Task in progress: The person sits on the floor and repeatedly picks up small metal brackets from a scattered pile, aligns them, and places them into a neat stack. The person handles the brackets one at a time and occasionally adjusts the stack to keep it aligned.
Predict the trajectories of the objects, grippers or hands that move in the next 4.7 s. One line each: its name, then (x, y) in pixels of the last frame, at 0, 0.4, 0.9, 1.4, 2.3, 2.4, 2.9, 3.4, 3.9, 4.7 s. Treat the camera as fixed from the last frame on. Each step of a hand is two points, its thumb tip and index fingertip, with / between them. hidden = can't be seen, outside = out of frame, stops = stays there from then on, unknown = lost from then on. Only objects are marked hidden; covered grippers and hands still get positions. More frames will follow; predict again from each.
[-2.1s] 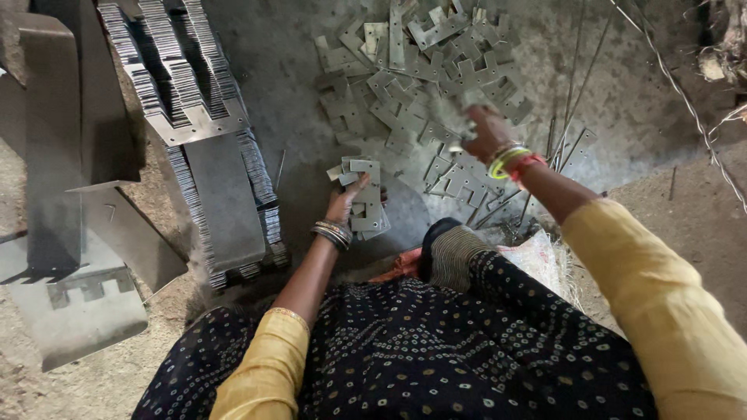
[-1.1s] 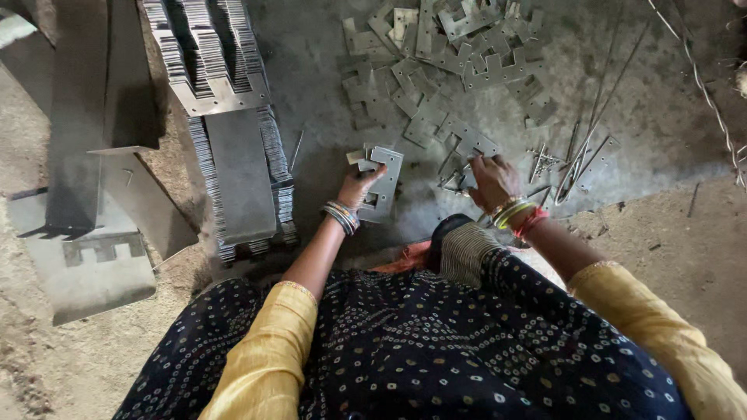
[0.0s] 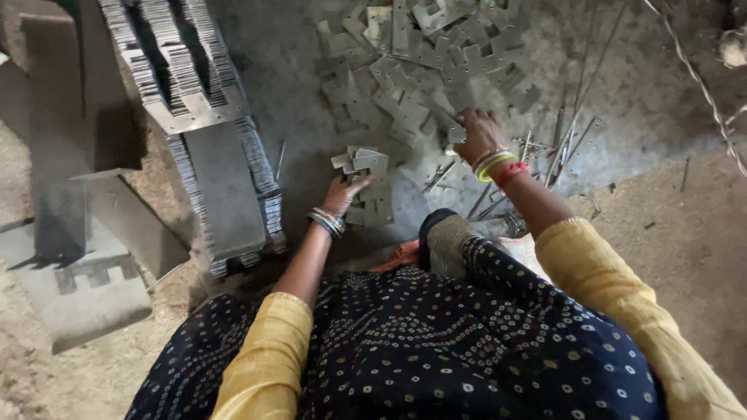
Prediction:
notched metal hinge plate: (449, 126) (411, 184) hidden hidden hidden hidden hidden hidden hidden hidden
notched metal hinge plate: (516, 86) (516, 86) (516, 86) (516, 80) (517, 68) (513, 67) (512, 72) (510, 95) (410, 138) hidden
left hand: (367, 181)/(368, 172) (367, 181)/(366, 174) (365, 178)/(363, 175) (363, 184)/(365, 178) (361, 185)/(368, 183) (363, 186)/(367, 182) (360, 184)/(368, 180) (359, 186)/(366, 185) (348, 185)/(360, 177) (353, 183)/(363, 174)
right hand: (455, 147)/(460, 116) (423, 192)/(427, 179) (472, 159)/(475, 145) (481, 92)/(475, 69) (513, 95)/(516, 77) (515, 93)/(517, 81) (496, 97)/(510, 77) (519, 95)/(525, 86) (435, 147)/(440, 134) (493, 111)/(489, 81)

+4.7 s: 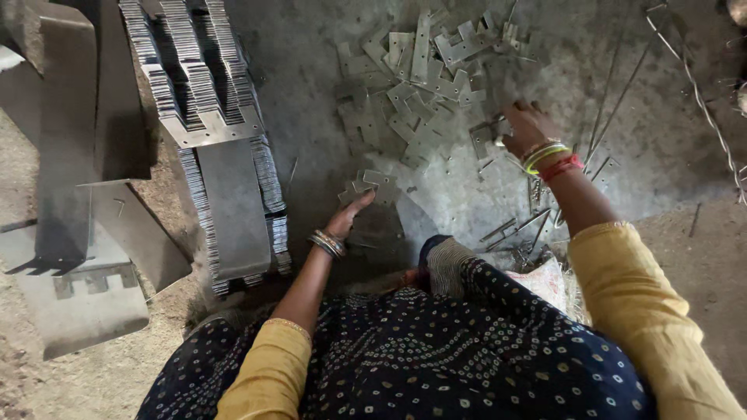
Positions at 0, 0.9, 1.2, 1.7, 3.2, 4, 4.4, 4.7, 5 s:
bunch of notched metal hinge plates: (376, 208) (373, 206) (370, 206) (377, 208) (375, 204) (339, 201) (239, 185) (228, 201) (204, 222)
notched metal hinge plate: hidden hidden (444, 95) (410, 178) hidden hidden hidden hidden hidden
left hand: (362, 201)/(372, 192) (368, 208)/(377, 206) (369, 208)/(376, 203) (363, 198)/(375, 196) (370, 199)/(388, 199) (338, 181)/(360, 165) (247, 210)/(243, 177) (245, 224)/(231, 184) (200, 197)/(197, 181)
right hand: (506, 138)/(503, 109) (445, 116)/(448, 85) (453, 119)/(453, 92) (469, 165)/(459, 152) (469, 90)/(470, 65) (392, 156)/(377, 142) (319, 176)/(301, 142) (250, 222)/(213, 160) (252, 206)/(223, 170)

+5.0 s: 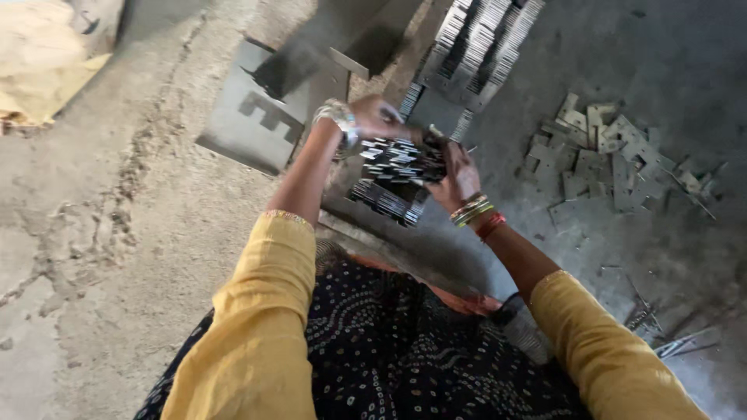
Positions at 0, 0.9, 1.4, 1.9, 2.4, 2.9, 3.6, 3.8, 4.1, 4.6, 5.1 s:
bunch of notched metal hinge plates: (399, 159) (400, 153) (418, 144) (470, 78) (472, 86) stops
second bunch of notched metal hinge plates: hidden hidden hidden hidden hidden hidden hidden hidden hidden (643, 277) (580, 271)
left hand: (403, 137)/(392, 121) (371, 105)/(375, 93) (389, 105)/(389, 118) (428, 127)/(396, 112) (429, 129)/(391, 106) (486, 169)/(483, 144) (516, 236)/(516, 221) (512, 241)/(510, 227) (536, 256)/(533, 247) (536, 274)/(532, 267) (537, 235)/(539, 241)
right hand: (420, 173)/(434, 133) (404, 171)/(436, 119) (413, 173)/(422, 131) (455, 108)/(467, 59) (617, 164)/(630, 141) (623, 219)/(629, 207) (686, 231)/(714, 210) (687, 242)/(709, 231) (655, 291)/(666, 294) (645, 292)/(658, 287) (643, 294)/(648, 276)

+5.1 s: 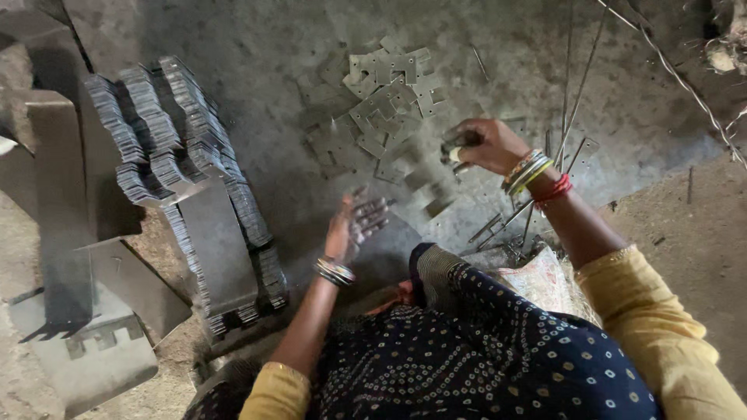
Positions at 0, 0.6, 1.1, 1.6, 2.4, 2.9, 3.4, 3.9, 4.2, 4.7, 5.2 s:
second bunch of notched metal hinge plates: (423, 177) (348, 212) (338, 231) (337, 229) (339, 222) (339, 216) (337, 220) (341, 222) (343, 220) (338, 210) (337, 214)
left hand: (350, 202)/(367, 196) (313, 190)/(351, 185) (310, 211)/(344, 205) (315, 207)/(340, 204) (332, 201)/(337, 201) (331, 203)/(329, 204) (323, 205)/(338, 201) (318, 205)/(324, 205) (328, 204)/(333, 203) (343, 210)/(332, 200) (344, 212)/(330, 203)
right hand: (470, 150)/(463, 133) (491, 128)/(484, 123) (401, 125)/(376, 105) (401, 125)/(382, 109) (418, 157)/(407, 127) (363, 169)/(367, 139) (331, 145)/(340, 112) (408, 126)/(376, 109) (411, 132)/(395, 114) (414, 147)/(398, 130) (414, 126)/(386, 113)

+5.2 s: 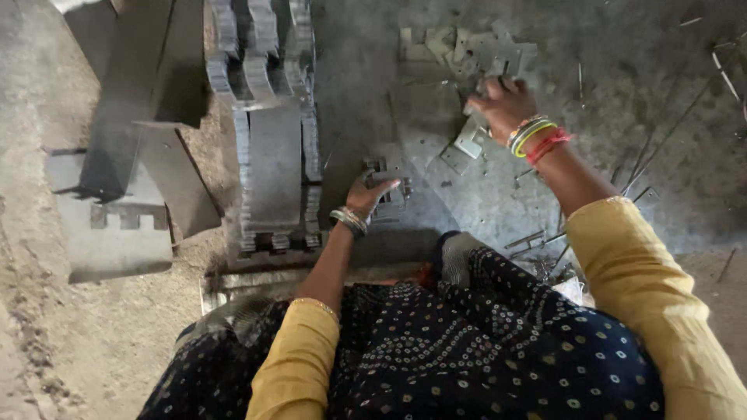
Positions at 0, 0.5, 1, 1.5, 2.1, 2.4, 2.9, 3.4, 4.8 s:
notched metal hinge plate: hidden hidden hidden hidden (464, 144) (400, 168) hidden hidden hidden
notched metal hinge plate: hidden hidden hidden hidden hidden (527, 148) (527, 148) (511, 137) hidden
left hand: (396, 183)/(380, 172) (382, 166)/(381, 165) (377, 162)/(380, 163) (390, 177)/(392, 175) (389, 173)/(388, 171) (389, 175)/(384, 170) (394, 180)/(383, 177) (393, 183)/(392, 172) (382, 174)/(384, 170)
right hand: (494, 122)/(472, 101) (489, 141)/(464, 126) (485, 151)/(476, 139) (483, 77)/(494, 29) (475, 149)/(481, 120) (453, 164)/(463, 133) (467, 139)/(461, 120) (518, 155)/(523, 131) (430, 125)/(444, 90)

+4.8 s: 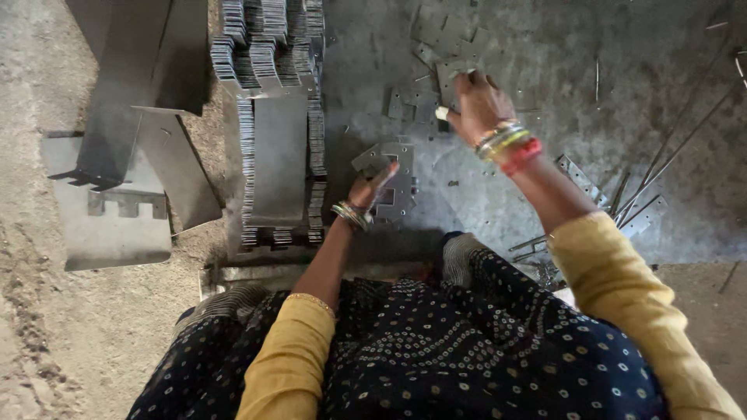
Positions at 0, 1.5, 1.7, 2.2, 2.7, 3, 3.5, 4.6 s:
notched metal hinge plate: (451, 30) (451, 30) (451, 30) (443, 26) (470, 151) hidden hidden hidden
dark notched metal hinge plate: hidden (598, 105) (598, 105) (598, 105) (598, 105) (598, 105) (604, 115) (699, 198)
left hand: (389, 168)/(390, 164) (399, 180)/(396, 173) (397, 182)/(395, 176) (393, 183)/(397, 177) (400, 181)/(400, 178) (391, 175)/(392, 172) (391, 186)/(402, 181) (390, 157)/(398, 155)
right hand: (441, 119)/(456, 84) (473, 168)/(469, 134) (464, 170)/(468, 146) (440, 65)/(435, 33) (484, 163)/(489, 128) (462, 173)/(475, 156) (577, 110)/(597, 100) (503, 129)/(534, 103)

